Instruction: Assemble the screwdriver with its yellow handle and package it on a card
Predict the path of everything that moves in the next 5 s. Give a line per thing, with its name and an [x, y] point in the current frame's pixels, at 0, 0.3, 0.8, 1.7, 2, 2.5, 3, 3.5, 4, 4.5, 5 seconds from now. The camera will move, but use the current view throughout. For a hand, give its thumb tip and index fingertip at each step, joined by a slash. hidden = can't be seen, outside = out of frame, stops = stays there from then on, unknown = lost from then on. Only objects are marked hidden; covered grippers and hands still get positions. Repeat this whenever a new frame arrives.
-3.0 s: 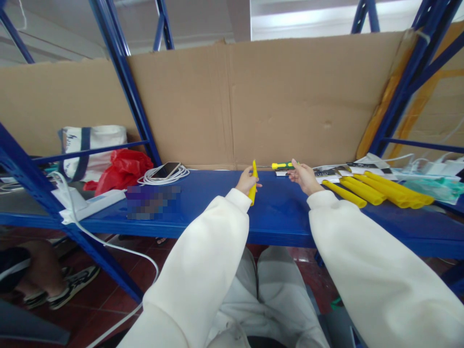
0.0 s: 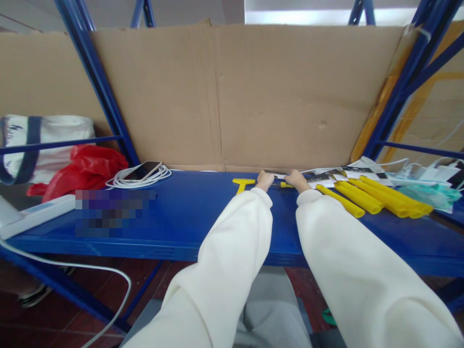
yellow T-shaped handle: [241, 188] [241, 188] [241, 188] [241, 188] [238, 192] [229, 180] [225, 175] [236, 177] [251, 184] [263, 192] [271, 194]
black and white packaging card: [278, 176] [277, 176] [274, 176] [260, 159] [259, 164] [258, 167] [249, 170] [252, 172] [246, 174] [252, 167] [252, 168]
right hand: [285, 178]/[286, 176] [284, 180]/[283, 177] [284, 180]/[280, 176] [267, 164]/[269, 160] [267, 170]/[271, 170] [267, 171]/[271, 172] [258, 173]/[263, 174] [256, 176]/[262, 177] [255, 177]/[264, 178] [260, 172]/[267, 173] [263, 172]/[266, 171]

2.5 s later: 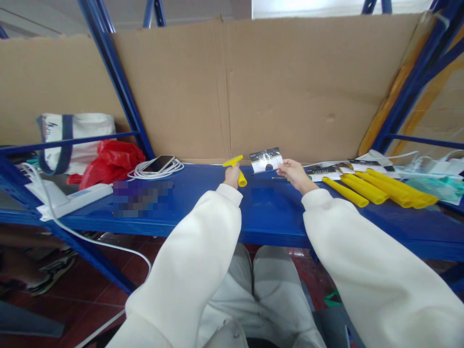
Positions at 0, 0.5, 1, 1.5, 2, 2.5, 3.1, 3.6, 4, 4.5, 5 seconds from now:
yellow T-shaped handle: [239, 172] [235, 167] [245, 169] [259, 176] [271, 183] [278, 185] [280, 183] [278, 183] [279, 187] [277, 188] [268, 195]
black and white packaging card: [266, 159] [258, 163] [261, 165] [255, 166] [260, 160] [260, 161] [263, 157] [262, 161] [260, 165] [259, 167] [260, 171]
left hand: [238, 165]/[240, 165] [237, 162]/[236, 162] [246, 163]/[246, 164] [251, 162]/[252, 161] [247, 157]/[253, 162] [244, 149]/[256, 158] [260, 167]/[255, 163] [257, 165]/[253, 161] [256, 164]/[253, 165] [253, 166]/[250, 164] [250, 170]/[247, 165]
right hand: [274, 164]/[278, 165] [266, 166]/[271, 166] [264, 168]/[270, 169] [263, 169]/[271, 170] [268, 165]/[275, 166] [271, 164]/[274, 164] [272, 162]/[278, 162] [269, 171]/[269, 157] [270, 172]/[270, 156] [269, 171]/[269, 159] [265, 172]/[272, 169]

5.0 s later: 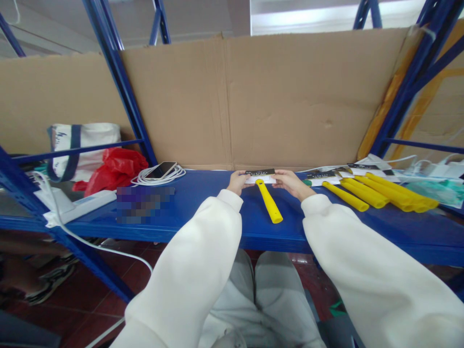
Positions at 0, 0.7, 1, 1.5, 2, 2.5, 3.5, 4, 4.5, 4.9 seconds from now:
green and yellow screwdriver: [307, 182] [307, 182] [307, 182] [307, 182] [307, 182] [307, 182] [307, 182] [307, 182] [293, 182] [291, 181]
yellow T-shaped handle: [269, 200] [261, 202] [262, 203] [262, 204] [263, 203] [273, 197] [289, 189] [355, 189] [359, 194] [359, 194]
black and white packaging card: [260, 176] [261, 178] [261, 178] [262, 179] [259, 180] [256, 178] [267, 165] [329, 172] [336, 174] [336, 174]
left hand: [251, 175]/[248, 171] [251, 175]/[250, 170] [252, 175]/[250, 170] [253, 176]/[252, 171] [249, 176]/[250, 170] [246, 175]/[245, 170] [253, 172]/[249, 167] [252, 175]/[249, 169] [251, 176]/[251, 170] [258, 183]/[263, 181]
right hand: [266, 177]/[272, 174] [265, 178]/[273, 175] [267, 179]/[271, 174] [269, 178]/[270, 174] [269, 180]/[270, 176] [264, 180]/[268, 178] [274, 183]/[265, 175] [338, 181]/[329, 180] [304, 183]/[297, 178] [296, 184]/[294, 180]

